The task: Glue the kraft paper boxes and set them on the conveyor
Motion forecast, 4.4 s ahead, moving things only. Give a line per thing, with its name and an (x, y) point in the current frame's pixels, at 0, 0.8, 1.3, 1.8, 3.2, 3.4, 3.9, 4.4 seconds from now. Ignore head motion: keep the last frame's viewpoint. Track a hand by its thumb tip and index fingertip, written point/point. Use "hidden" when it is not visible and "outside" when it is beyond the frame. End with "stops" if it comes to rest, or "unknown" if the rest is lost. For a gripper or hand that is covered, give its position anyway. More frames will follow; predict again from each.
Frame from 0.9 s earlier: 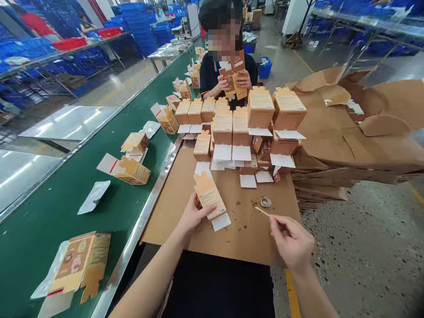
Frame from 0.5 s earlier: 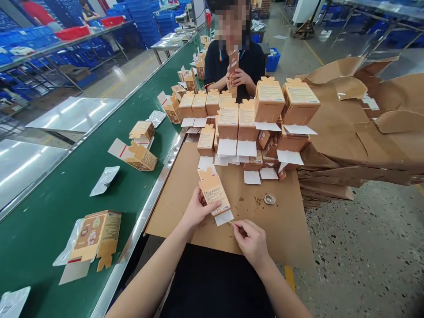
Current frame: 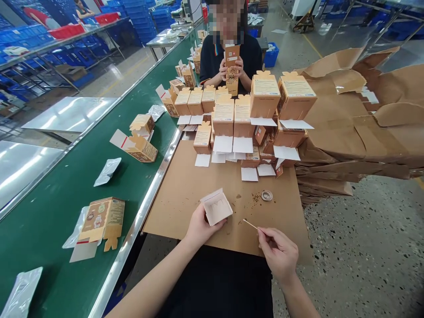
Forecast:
wooden glue swab: (251, 224) (247, 217) (272, 217) (286, 204) (245, 213) (247, 210) (265, 213) (265, 213)
kraft paper box: (217, 208) (117, 195) (154, 140) stops
kraft paper box: (203, 137) (203, 137) (203, 137) (196, 140) (223, 180) (224, 182) (219, 198) (134, 188)
left hand: (223, 220)/(217, 204) (145, 197)/(119, 194) (132, 179)/(103, 174) (199, 142)/(196, 144) (230, 197)/(218, 183) (231, 199)/(218, 184) (222, 211)/(214, 192) (164, 191)/(143, 185)
right hand: (260, 229)/(256, 233) (253, 224)/(254, 225) (279, 225)/(279, 228) (296, 212)/(294, 214) (244, 210)/(239, 215) (252, 212)/(247, 216) (275, 219)/(270, 222) (273, 221)/(272, 222)

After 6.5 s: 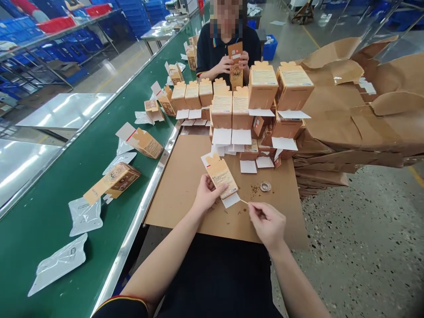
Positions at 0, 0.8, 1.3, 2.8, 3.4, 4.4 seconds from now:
wooden glue swab: (244, 201) (260, 210) (263, 208) (282, 200) (267, 191) (255, 211)
kraft paper box: (221, 177) (229, 192) hidden (146, 106) stops
kraft paper box: (222, 110) (222, 110) (222, 110) (206, 99) (211, 177) (222, 192)
left hand: (229, 185)/(215, 178) (233, 204)/(225, 187) unknown
right hand: (252, 204)/(248, 207) (269, 214)/(265, 218) (271, 213)/(270, 216) (292, 207)/(286, 209) (271, 196)/(266, 200) (264, 216)/(259, 220)

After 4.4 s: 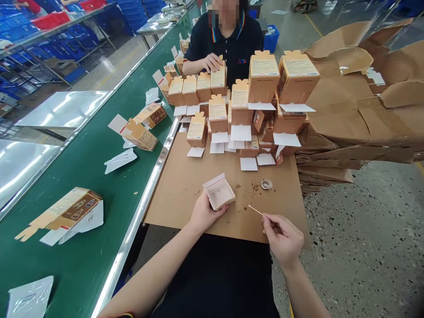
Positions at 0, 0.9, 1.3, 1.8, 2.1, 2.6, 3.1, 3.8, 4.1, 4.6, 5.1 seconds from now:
wooden glue swab: (256, 210) (262, 206) (270, 195) (273, 187) (266, 190) (236, 201) (250, 210) (252, 204) (260, 204) (281, 197) (272, 187)
kraft paper box: (219, 193) (108, 140) stops
kraft paper box: (197, 130) (197, 130) (199, 147) (202, 177) (211, 173) (210, 174) (217, 187) (56, 175) stops
kraft paper box: hidden hidden hidden hidden hidden hidden hidden (190, 120) (190, 120) (182, 132) (206, 176)
left hand: (226, 209)/(218, 194) (132, 189)/(103, 191) unknown
right hand: (265, 215)/(259, 219) (270, 212)/(269, 214) (279, 204)/(276, 206) (277, 186)/(274, 192) (271, 195)/(266, 198) (240, 202)/(235, 207) (261, 215)/(256, 220) (261, 212)/(260, 214) (269, 212)/(268, 214) (292, 205)/(286, 208) (277, 192)/(273, 196)

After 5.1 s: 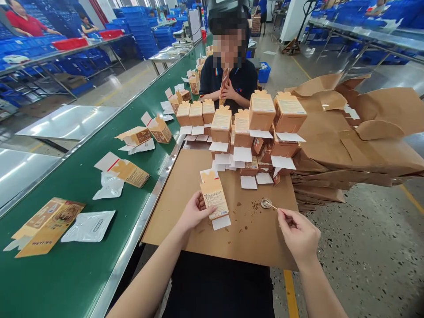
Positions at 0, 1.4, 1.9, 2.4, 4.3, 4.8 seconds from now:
wooden glue swab: (272, 206) (259, 231) (258, 222) (276, 222) (255, 233) (269, 226)
kraft paper box: (214, 194) (103, 218) (148, 131) stops
kraft paper box: (221, 125) (221, 125) (221, 125) hidden (104, 210) (128, 156)
left hand: (217, 206)/(211, 195) (133, 215)/(105, 218) (143, 188)/(130, 190) unknown
right hand: (277, 211)/(273, 215) (269, 237)/(266, 242) (268, 229)/(265, 232) (286, 229)/(282, 232) (262, 241)/(263, 242) (277, 234)/(276, 235)

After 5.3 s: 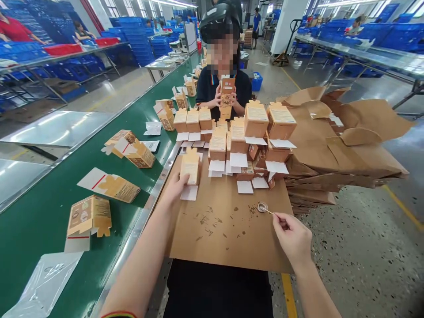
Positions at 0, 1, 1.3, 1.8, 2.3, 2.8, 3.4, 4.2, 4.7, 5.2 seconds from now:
wooden glue swab: (268, 210) (233, 225) (238, 230) (243, 228) (258, 223) (269, 209) (223, 233) (243, 232) (241, 231) (262, 229)
kraft paper box: (200, 170) (209, 207) (206, 208) (95, 215) (148, 142) stops
kraft paper box: (218, 144) (218, 144) (218, 144) (218, 144) (218, 145) (203, 201) (203, 205) (195, 215) (162, 206) (186, 205)
right hand: (275, 213)/(271, 218) (241, 229)/(236, 234) (248, 233)/(245, 239) (253, 236)/(252, 239) (269, 231)/(266, 235) (276, 213)/(272, 218) (229, 233)/(225, 239) (252, 238)/(250, 243) (250, 236)/(249, 240) (271, 237)/(270, 239)

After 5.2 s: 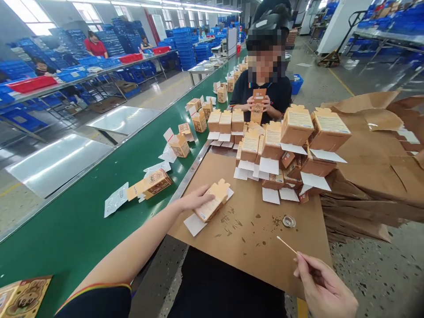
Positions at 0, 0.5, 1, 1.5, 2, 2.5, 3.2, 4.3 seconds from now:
wooden glue swab: (287, 245) (303, 238) (301, 239) (312, 241) (302, 235) (297, 227) (245, 228) (274, 237)
kraft paper box: (212, 201) (213, 208) (143, 204) (143, 190) stops
kraft paper box: (250, 146) (250, 146) (250, 146) (250, 146) (249, 147) (223, 198) (234, 201) (142, 188)
left hand: (215, 194)/(214, 187) (216, 224)/(211, 206) (157, 204)/(132, 202) (131, 216)/(99, 223) (253, 143)/(242, 146) (226, 212)/(220, 199) (238, 217)/(231, 198) (154, 199)/(127, 194)
right hand: (298, 256)/(295, 259) (314, 248)/(310, 251) (312, 248)/(309, 253) (321, 249)/(321, 253) (315, 246)/(307, 246) (304, 231)/(299, 236) (248, 229)/(243, 234) (283, 247)/(281, 250)

